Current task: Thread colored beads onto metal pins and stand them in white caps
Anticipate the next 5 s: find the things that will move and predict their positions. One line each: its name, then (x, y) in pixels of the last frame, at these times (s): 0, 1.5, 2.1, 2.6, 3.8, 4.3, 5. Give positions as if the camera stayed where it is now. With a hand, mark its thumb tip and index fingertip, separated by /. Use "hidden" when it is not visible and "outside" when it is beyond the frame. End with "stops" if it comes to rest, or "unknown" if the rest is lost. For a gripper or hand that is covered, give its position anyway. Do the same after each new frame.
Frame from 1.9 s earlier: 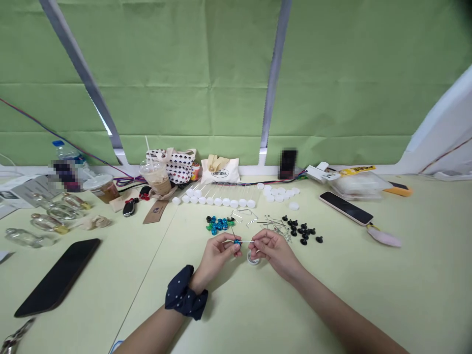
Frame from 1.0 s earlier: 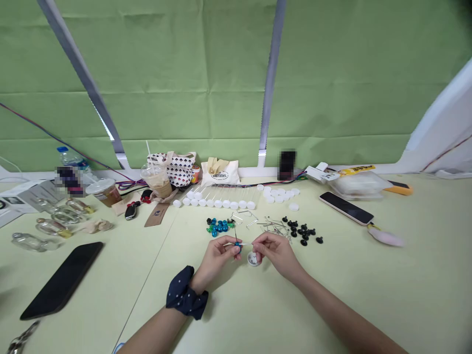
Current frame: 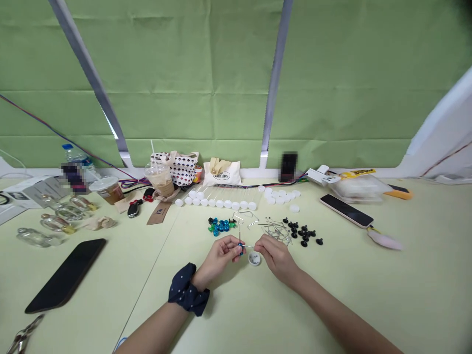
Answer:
blue bead with metal pin: (240, 245) (234, 236) (238, 239) (237, 238) (242, 242) stops
thin metal pin: (249, 247) (277, 254) (274, 256) (274, 256) hidden hidden hidden
black plastic stem piece: hidden hidden hidden (289, 218) (252, 245) (248, 242) (248, 243)
left hand: (243, 248)/(245, 248) (238, 239)/(236, 237) (236, 239)/(236, 234) (233, 238)/(235, 233) (241, 248)/(240, 239) (241, 247)/(239, 239) (238, 245)/(238, 238)
right hand: (259, 246)/(258, 255) (274, 247)/(277, 252) (287, 219)/(288, 217) (284, 216)/(284, 219) (249, 251)/(247, 245) (251, 246)/(252, 240) (251, 244)/(250, 248)

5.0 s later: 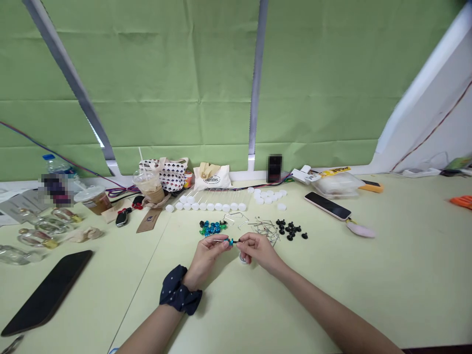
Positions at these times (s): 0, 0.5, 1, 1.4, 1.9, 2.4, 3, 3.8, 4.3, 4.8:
blue bead with metal pin: (230, 243) (232, 244) (233, 246) (233, 246) (233, 250) (237, 251) stops
black plastic stem piece: (237, 242) (240, 245) (239, 246) (240, 246) (238, 249) (242, 251) stops
left hand: (228, 244)/(228, 238) (230, 246)/(228, 240) (231, 249)/(230, 244) (231, 249)/(229, 245) (233, 252)/(231, 248) (234, 253)/(233, 249) (235, 255)/(233, 252) (236, 256)/(233, 252) (236, 256)/(233, 253) (234, 253)/(232, 250)
right hand: (239, 242)/(240, 247) (242, 236)/(240, 249) (243, 237)/(242, 250) (245, 234)/(243, 250) (240, 247)/(237, 245) (243, 243)/(237, 239) (244, 250)/(238, 238) (245, 244)/(238, 234) (244, 244)/(238, 234) (246, 237)/(239, 233)

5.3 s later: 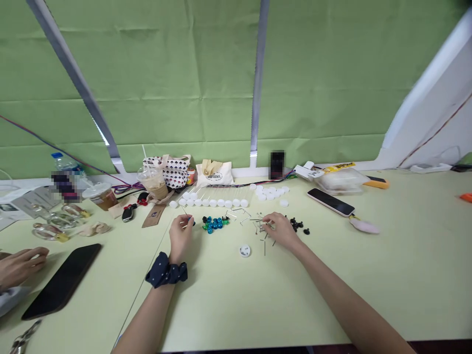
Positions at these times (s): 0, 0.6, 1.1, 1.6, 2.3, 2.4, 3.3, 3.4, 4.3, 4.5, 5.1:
blue bead: hidden hidden hidden hidden hidden hidden (208, 231) (208, 231) (221, 232) stops
left hand: (195, 218)/(193, 218) (194, 223)/(194, 221) (196, 226)/(196, 223) (195, 226)/(195, 224) (194, 224)/(187, 218) (192, 223)/(182, 216) (211, 232)/(211, 230) (211, 231)/(211, 229) (221, 228)/(224, 235) (220, 229)/(224, 236) (221, 232)/(224, 234)
right hand: (265, 224)/(263, 223) (264, 225)/(261, 226) (266, 224)/(264, 225) (264, 228)/(262, 228) (266, 227)/(264, 229) (267, 226)/(264, 229) (262, 231)/(259, 233) (261, 233)/(259, 235) (247, 246)/(246, 248) (265, 247)/(261, 249) (263, 249)/(265, 251)

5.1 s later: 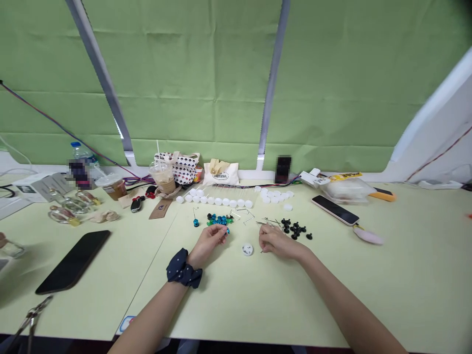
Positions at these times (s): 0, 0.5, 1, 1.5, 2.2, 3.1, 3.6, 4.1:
thin metal pin: (262, 251) (266, 246) (266, 246) (263, 248) (253, 241) (246, 245) stops
left hand: (226, 228)/(228, 231) (228, 231)/(228, 228) (227, 228)/(229, 230) (227, 228)/(230, 231) (232, 234)/(231, 230) (231, 231)/(231, 232) (232, 237)/(231, 232) (232, 238)/(230, 232)
right hand: (265, 249)/(267, 251) (269, 230)/(268, 233) (264, 235)/(262, 237) (267, 248)/(266, 249) (262, 239)/(260, 243) (253, 242)/(251, 248) stops

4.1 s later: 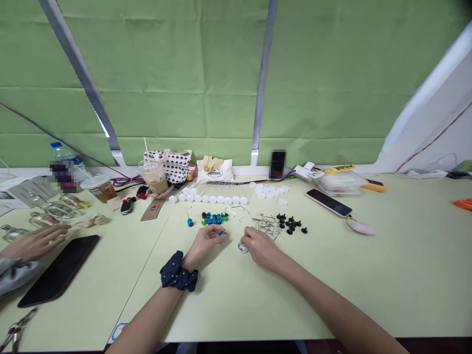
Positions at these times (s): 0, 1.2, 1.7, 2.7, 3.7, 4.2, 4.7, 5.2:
thin metal pin: (241, 243) (239, 244) (237, 244) (243, 235) (242, 232) (242, 230) (237, 233) (235, 237)
left hand: (227, 237)/(225, 231) (231, 244)/(230, 235) (233, 246)/(233, 238) (227, 239)/(231, 235) (229, 237)/(229, 231) (224, 231)/(229, 224) (227, 238)/(231, 228) (232, 245)/(232, 235)
right hand: (249, 242)/(248, 249) (246, 244)/(243, 249) (245, 244)/(237, 249) (246, 234)/(243, 235) unknown

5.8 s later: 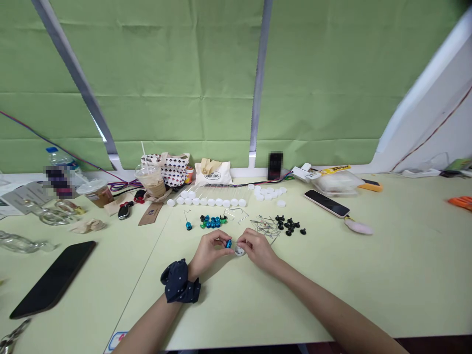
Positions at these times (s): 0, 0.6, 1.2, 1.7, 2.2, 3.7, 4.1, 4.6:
thin metal pin: (235, 244) (236, 246) (236, 242) (236, 239) (245, 234) hidden hidden hidden
white cap with thin tube: hidden hidden hidden hidden hidden (252, 196) (245, 235) (240, 252)
left hand: (235, 251)/(232, 242) (238, 255)/(234, 245) (236, 252)/(233, 243) (232, 245)/(230, 238) (226, 242)/(226, 237) (186, 216)/(192, 208) (185, 217)/(189, 215) (183, 214)/(186, 216)
right hand: (240, 242)/(238, 246) (240, 245)/(244, 249) (239, 243)/(239, 248) (243, 241)/(243, 244) (252, 238)/(251, 240) (251, 200)/(249, 198) (244, 227)/(245, 218) (233, 256)/(226, 240)

